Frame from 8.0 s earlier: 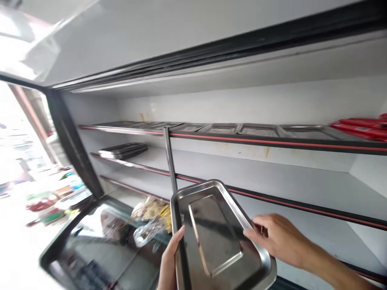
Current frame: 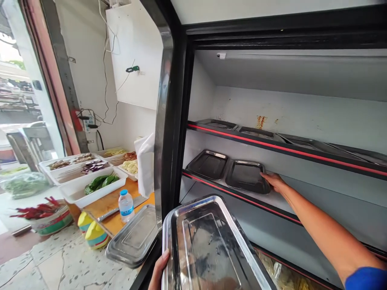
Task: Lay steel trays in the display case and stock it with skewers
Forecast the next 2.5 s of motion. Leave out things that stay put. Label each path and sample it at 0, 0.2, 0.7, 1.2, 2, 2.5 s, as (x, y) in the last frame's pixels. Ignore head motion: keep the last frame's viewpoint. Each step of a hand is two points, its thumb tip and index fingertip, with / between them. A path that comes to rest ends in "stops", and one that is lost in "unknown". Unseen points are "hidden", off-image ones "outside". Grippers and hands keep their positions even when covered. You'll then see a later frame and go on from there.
stack of steel trays: hidden (210, 251) (225, 271) (226, 284) (247, 272) outside
steel tray: hidden hidden hidden (299, 271) (288, 191) (307, 197)
right hand: (259, 173)/(261, 178) (256, 173)/(258, 181) (247, 232)/(266, 243) (306, 236)/(315, 247) (304, 193)/(303, 203) (310, 226)/(320, 240)

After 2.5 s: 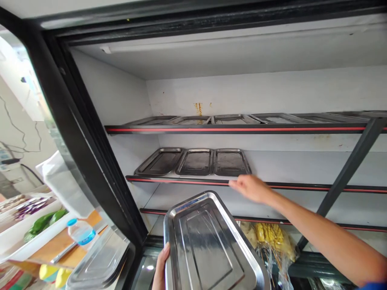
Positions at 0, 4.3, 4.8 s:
stack of steel trays: (209, 246) (273, 282) (329, 260)
steel tray: hidden (310, 275) (340, 197)
left hand: (173, 241)/(180, 238) (229, 245)/(238, 249) (282, 251)/(270, 241)
right hand: (232, 184)/(242, 191) (344, 255)/(335, 255) unknown

